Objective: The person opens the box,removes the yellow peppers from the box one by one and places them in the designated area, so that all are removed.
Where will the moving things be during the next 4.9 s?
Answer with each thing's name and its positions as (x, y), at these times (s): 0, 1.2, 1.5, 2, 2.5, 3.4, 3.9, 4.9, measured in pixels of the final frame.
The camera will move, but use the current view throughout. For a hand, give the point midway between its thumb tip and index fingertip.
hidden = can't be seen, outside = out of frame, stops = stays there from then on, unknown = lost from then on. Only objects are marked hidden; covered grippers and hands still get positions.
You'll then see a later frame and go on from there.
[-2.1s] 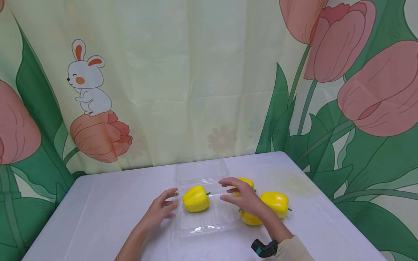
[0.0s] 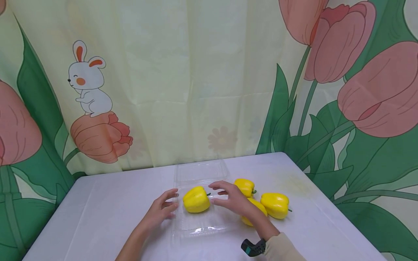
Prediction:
right hand: (211, 194) (205, 195) (204, 196) (203, 197) (202, 197) (201, 198) (202, 198) (205, 192)

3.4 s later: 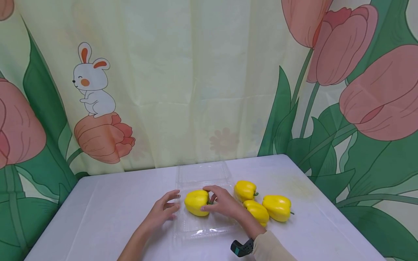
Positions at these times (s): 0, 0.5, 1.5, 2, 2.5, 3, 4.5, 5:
yellow bell pepper: (197, 203) (198, 203) (201, 198) (204, 196) (205, 195) (208, 194) (218, 189) (221, 187)
right hand: (203, 200) (203, 199) (207, 193) (210, 192) (211, 191) (213, 190) (225, 186) (229, 184)

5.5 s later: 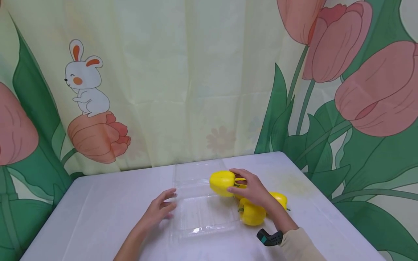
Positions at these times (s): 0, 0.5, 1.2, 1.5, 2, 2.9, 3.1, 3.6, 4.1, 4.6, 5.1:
yellow bell pepper: (223, 183) (228, 182) (234, 181) (237, 180) (241, 178) (252, 177) (254, 177) (260, 177) (262, 177) stops
right hand: (231, 180) (235, 178) (242, 177) (245, 177) (249, 176) (261, 174) unknown

